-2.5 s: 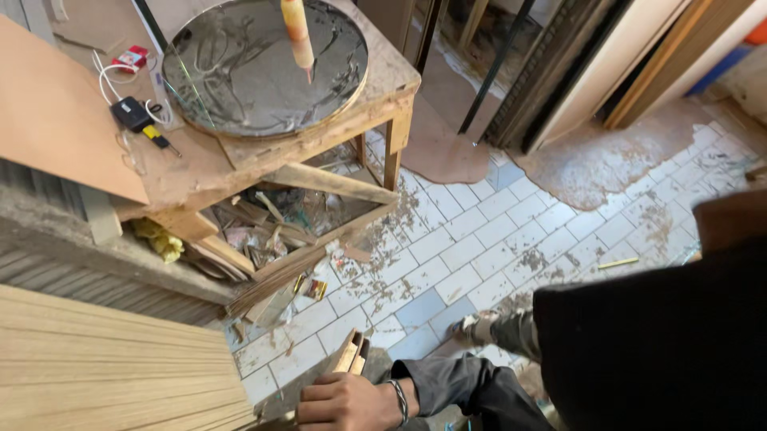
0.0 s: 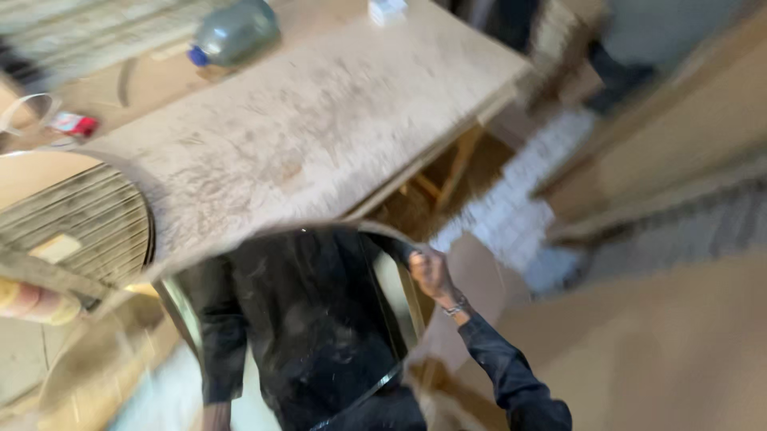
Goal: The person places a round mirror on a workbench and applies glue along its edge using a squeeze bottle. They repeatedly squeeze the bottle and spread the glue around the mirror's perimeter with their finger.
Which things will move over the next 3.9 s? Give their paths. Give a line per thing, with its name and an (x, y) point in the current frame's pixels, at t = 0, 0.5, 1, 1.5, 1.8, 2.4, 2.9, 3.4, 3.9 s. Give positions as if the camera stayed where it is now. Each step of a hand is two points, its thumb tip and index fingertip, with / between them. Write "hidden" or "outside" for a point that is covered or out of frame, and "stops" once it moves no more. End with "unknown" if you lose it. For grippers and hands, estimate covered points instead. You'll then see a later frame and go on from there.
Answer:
round mirror: (294, 335) (318, 296) (336, 279) (328, 245) (327, 227) (330, 225) (351, 229) (360, 226) (352, 220)
right hand: (412, 252)/(415, 259) (435, 209)/(438, 232) (426, 194)/(430, 218) (419, 181)/(414, 175) (423, 169)/(417, 171) (424, 176)/(423, 174) (427, 173)/(422, 171) (435, 175)/(428, 172) (431, 167)/(428, 158)

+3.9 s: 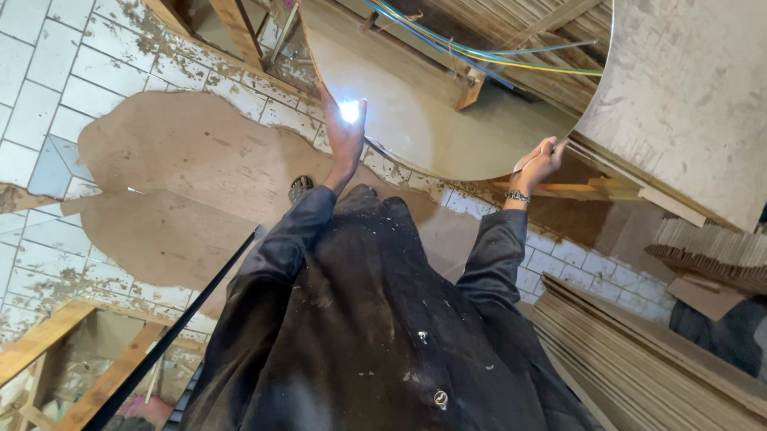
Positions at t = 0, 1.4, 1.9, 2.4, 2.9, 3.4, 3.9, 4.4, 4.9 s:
round mirror: (455, 60) (463, 43) (462, 35) (457, 24) (468, 2) (468, 2) (502, 25) (493, 28) (493, 28)
glue squeeze bottle with red nozzle: outside outside outside outside outside outside outside outside (591, 167)
left hand: (362, 104)/(320, 83) (371, 114)/(328, 91) (371, 112)/(332, 82) (368, 106)/(373, 106) (391, 92)/(386, 92) (393, 100)/(392, 102) (423, 125)/(414, 131) (288, 83)/(281, 75) (500, 107)/(496, 80)
right hand: (557, 131)/(568, 124) (554, 138)/(553, 138) (554, 132)/(551, 128) (499, 157)/(502, 151) (523, 130)/(530, 121) (478, 162)/(486, 179) outside outside (479, 162)/(486, 104)

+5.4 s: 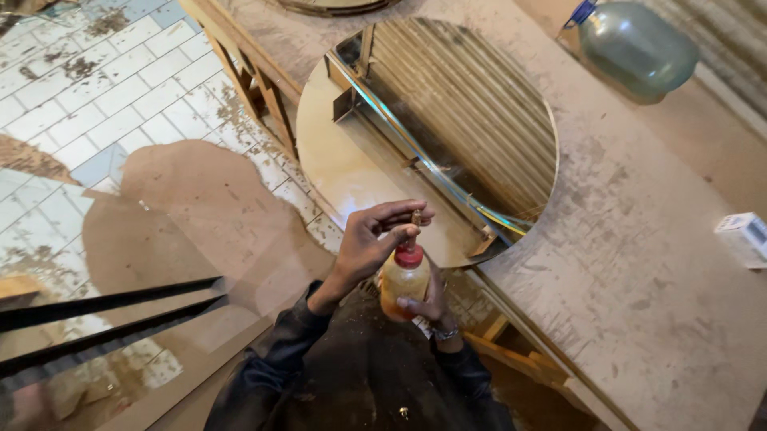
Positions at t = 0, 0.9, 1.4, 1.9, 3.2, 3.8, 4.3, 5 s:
glue squeeze bottle with red nozzle: (405, 283) (383, 283) (385, 280) (383, 306) (389, 318) (401, 298) (475, 317) (459, 305)
left hand: (414, 229)/(422, 203) (333, 234)/(334, 225) (324, 237)/(323, 231) (322, 253)/(316, 252) (330, 250)/(337, 230) (346, 253)/(375, 254) (428, 266)/(440, 273) (421, 275)/(431, 263)
right hand: (398, 302)/(401, 248) (357, 311)/(358, 257) (357, 312)/(363, 260) (363, 334)/(359, 279) (403, 327)/(349, 303) (399, 336)/(381, 286) (500, 342)/(455, 316) (474, 340)/(447, 294)

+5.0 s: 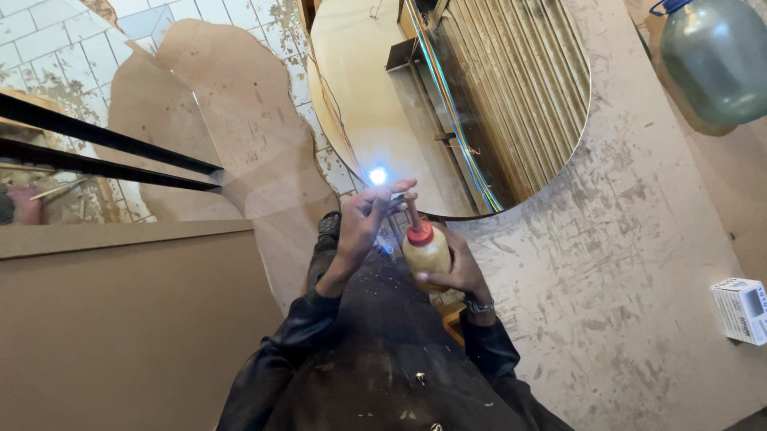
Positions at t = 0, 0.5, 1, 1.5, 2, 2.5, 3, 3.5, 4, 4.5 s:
glue squeeze bottle with red nozzle: (427, 255) (400, 230) (387, 238) (394, 234) (405, 235) (403, 222) (392, 224) (386, 231) (391, 245) (407, 243)
left hand: (391, 194)/(407, 189) (385, 199)/(393, 194) (377, 198)/(391, 174) (373, 197)/(384, 181) (373, 202)/(375, 195) (358, 195)/(365, 185) (352, 189)/(349, 183) (345, 188)/(335, 187) (346, 195)/(338, 195) (366, 186)/(359, 188)
right hand: (420, 279)/(413, 230) (375, 254)/(422, 200) (392, 255)/(383, 199) (385, 253)/(388, 203) (384, 253)/(409, 205) (383, 240)/(403, 190) (375, 244)/(388, 196) (372, 252)/(379, 205) (379, 264)/(379, 221) (395, 258)/(397, 219)

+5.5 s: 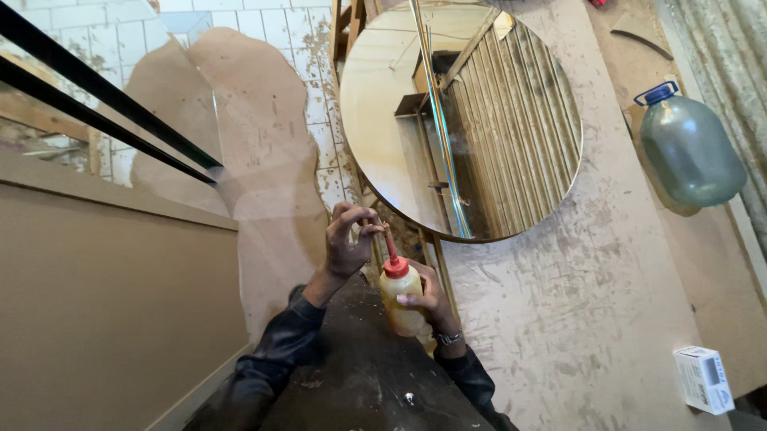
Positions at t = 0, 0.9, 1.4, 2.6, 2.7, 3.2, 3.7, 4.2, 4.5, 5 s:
glue squeeze bottle with red nozzle: (401, 295) (341, 268) (349, 280) (328, 302) (327, 300) (344, 305) (317, 318) (375, 339) (416, 354) (405, 360)
left hand: (377, 221)/(370, 211) (283, 231)/(300, 215) (302, 241)/(314, 238) (288, 257)/(286, 255) (284, 257)/(282, 254) (301, 257)/(296, 258) (279, 273)/(264, 253) (336, 286)/(333, 281) (375, 301)/(374, 297) (352, 321)/(355, 319)
right hand: (402, 300)/(390, 266) (319, 288)/(338, 242) (328, 297)/(350, 251) (315, 323)/(329, 277) (314, 321)/(330, 276) (325, 324)/(348, 281) (298, 340)/(315, 294) (358, 360)/(370, 315) (401, 376)/(413, 333) (395, 388)/(401, 340)

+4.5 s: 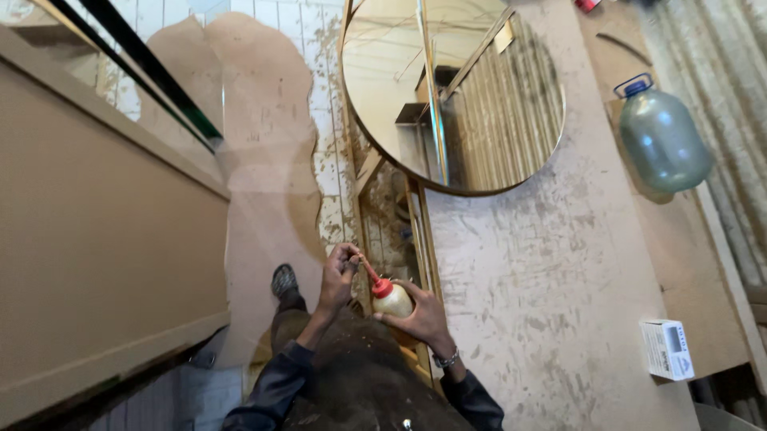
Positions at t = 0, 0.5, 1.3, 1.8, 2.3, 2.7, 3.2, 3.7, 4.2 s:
glue squeeze bottle with red nozzle: (392, 300) (381, 306) (341, 252) (316, 261) (299, 231) (297, 177) (294, 116) (291, 108) (318, 101)
left hand: (358, 255)/(357, 251) (333, 267)/(336, 265) (301, 209)/(319, 207) (275, 203)/(283, 212) (267, 176)/(277, 169) (252, 148)/(257, 149) (258, 97)/(265, 105) (259, 66)/(263, 70) (254, 48)/(254, 58)
right hand: (375, 318)/(391, 283) (368, 329)/(379, 289) (321, 266)/(346, 228) (298, 280)/(314, 241) (284, 242)/(291, 214) (286, 192)/(300, 160) (278, 129)/(299, 97) (271, 115)/(304, 95) (298, 101)/(329, 87)

